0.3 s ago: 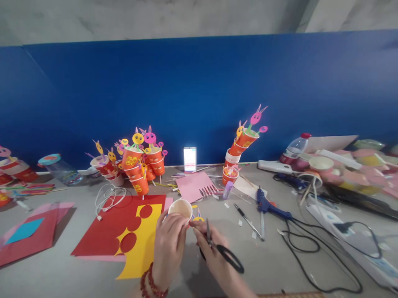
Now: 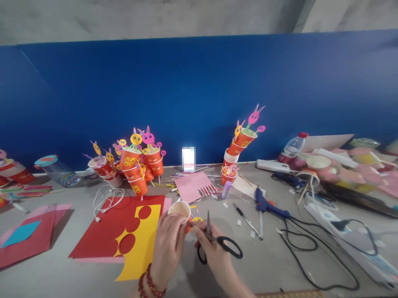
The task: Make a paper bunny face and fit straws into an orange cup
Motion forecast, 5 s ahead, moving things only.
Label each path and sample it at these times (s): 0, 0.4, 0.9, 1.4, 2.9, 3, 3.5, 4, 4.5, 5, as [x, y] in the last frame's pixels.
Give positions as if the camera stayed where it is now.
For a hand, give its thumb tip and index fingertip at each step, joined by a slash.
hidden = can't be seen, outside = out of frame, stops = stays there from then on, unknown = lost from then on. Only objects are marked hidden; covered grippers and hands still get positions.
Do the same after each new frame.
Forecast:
left hand: [183, 225]/[189, 221] [183, 225]/[187, 226] [184, 223]/[188, 221] [184, 225]/[187, 223] [184, 226]/[183, 227] [183, 226]/[182, 227] [185, 231]/[183, 232] [182, 227]/[180, 228] [184, 230]/[181, 234] [183, 229]/[178, 229]
right hand: [196, 226]/[194, 231] [192, 234]/[189, 242] [198, 227]/[195, 230] [198, 230]/[197, 237] [193, 231]/[191, 238] [193, 232]/[190, 238] [192, 230]/[192, 239] [191, 233]/[188, 241] stops

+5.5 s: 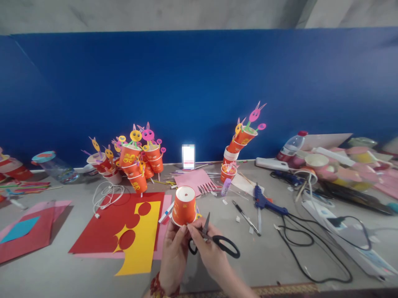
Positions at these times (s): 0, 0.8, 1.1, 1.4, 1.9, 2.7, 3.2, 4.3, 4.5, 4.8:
left hand: [186, 225]/[182, 215] [189, 227]/[189, 217] [184, 224]/[190, 223] [184, 225]/[189, 224] [188, 226]/[190, 234] [196, 241]/[191, 246] [203, 257]/[196, 260] [189, 233]/[190, 241] [188, 229]/[187, 237] [191, 232]/[190, 241]
right hand: [190, 226]/[191, 236] [198, 215]/[200, 225] [195, 219]/[199, 225] [197, 225]/[199, 232] [195, 238]/[202, 245] [200, 253]/[206, 264] [199, 265]/[206, 275] [196, 243]/[202, 256] [198, 243]/[202, 253] [198, 247]/[202, 259]

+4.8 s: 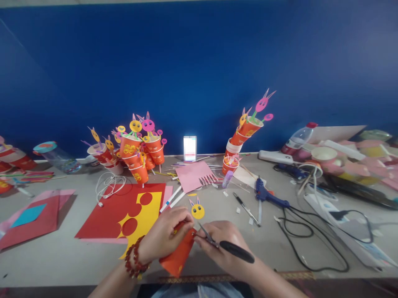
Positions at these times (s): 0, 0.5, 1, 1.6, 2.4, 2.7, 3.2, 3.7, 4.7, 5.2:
left hand: [191, 222]/[190, 230] [195, 232]/[194, 239] [196, 236]/[198, 241] [194, 235]/[197, 241] [189, 218]/[191, 224] [189, 218]/[195, 218] [191, 223]/[199, 224] [192, 222]/[200, 222] [192, 215]/[198, 215] [193, 215]/[200, 215]
right hand: [198, 236]/[202, 247] [202, 247]/[203, 257] [202, 249]/[204, 260] [201, 250]/[203, 258] [213, 232]/[215, 239] [202, 228]/[198, 224] [205, 227]/[202, 231] [202, 220]/[202, 226] [201, 214]/[200, 219] [205, 214]/[202, 221]

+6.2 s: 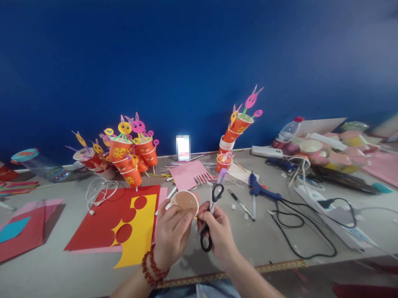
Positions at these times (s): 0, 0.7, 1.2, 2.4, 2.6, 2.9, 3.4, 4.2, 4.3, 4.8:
left hand: [188, 217]/[198, 212] [196, 217]/[205, 216] [189, 213]/[192, 213] [186, 218]/[188, 225] [187, 219]/[189, 226] [188, 221]/[188, 228] [186, 220]/[187, 227] [188, 222]/[187, 232] [189, 222]/[187, 233] [190, 224]/[187, 236]
right hand: [199, 212]/[200, 214] [207, 214]/[208, 216] [221, 209]/[223, 214] [216, 213]/[213, 221] [212, 231]/[205, 233] [213, 235]/[203, 234] [200, 232]/[199, 236] [198, 227]/[200, 236] [197, 228]/[200, 239] [196, 236]/[202, 247]

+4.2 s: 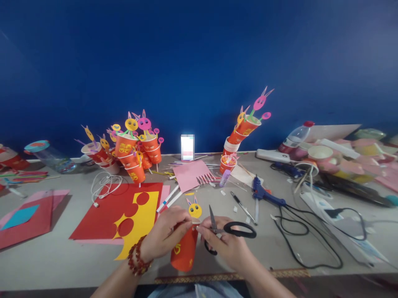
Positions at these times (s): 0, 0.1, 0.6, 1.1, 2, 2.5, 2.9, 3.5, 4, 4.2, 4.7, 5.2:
left hand: [190, 220]/[188, 231] [190, 221]/[188, 232] [192, 223]/[188, 234] [192, 228]/[188, 240] [196, 231]/[186, 239] [190, 225]/[192, 228] [188, 224]/[190, 226] [183, 214]/[186, 210] [185, 213]/[185, 206] stops
right hand: [199, 226]/[201, 235] [199, 227]/[201, 238] [198, 235]/[202, 246] [197, 247]/[201, 252] [197, 250]/[205, 252] [201, 226]/[204, 239] [205, 227]/[202, 234] [200, 227]/[194, 226] [201, 224]/[195, 226] [200, 221]/[196, 226] [197, 218]/[195, 224] [195, 223]/[190, 226]

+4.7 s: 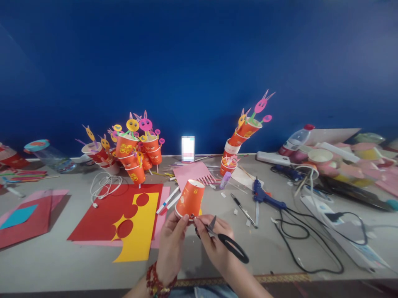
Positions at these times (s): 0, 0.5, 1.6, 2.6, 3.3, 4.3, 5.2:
left hand: [188, 215]/[187, 208] [188, 217]/[188, 210] [187, 221]/[186, 211] [187, 221]/[186, 211] [184, 215]/[185, 209] [181, 211]/[183, 206] [157, 204]/[157, 210]
right hand: [198, 221]/[195, 226] [196, 225]/[191, 228] [195, 219]/[193, 227] [194, 220]/[192, 228] [197, 213]/[194, 224] [220, 216]/[216, 217] [234, 211]/[221, 201]

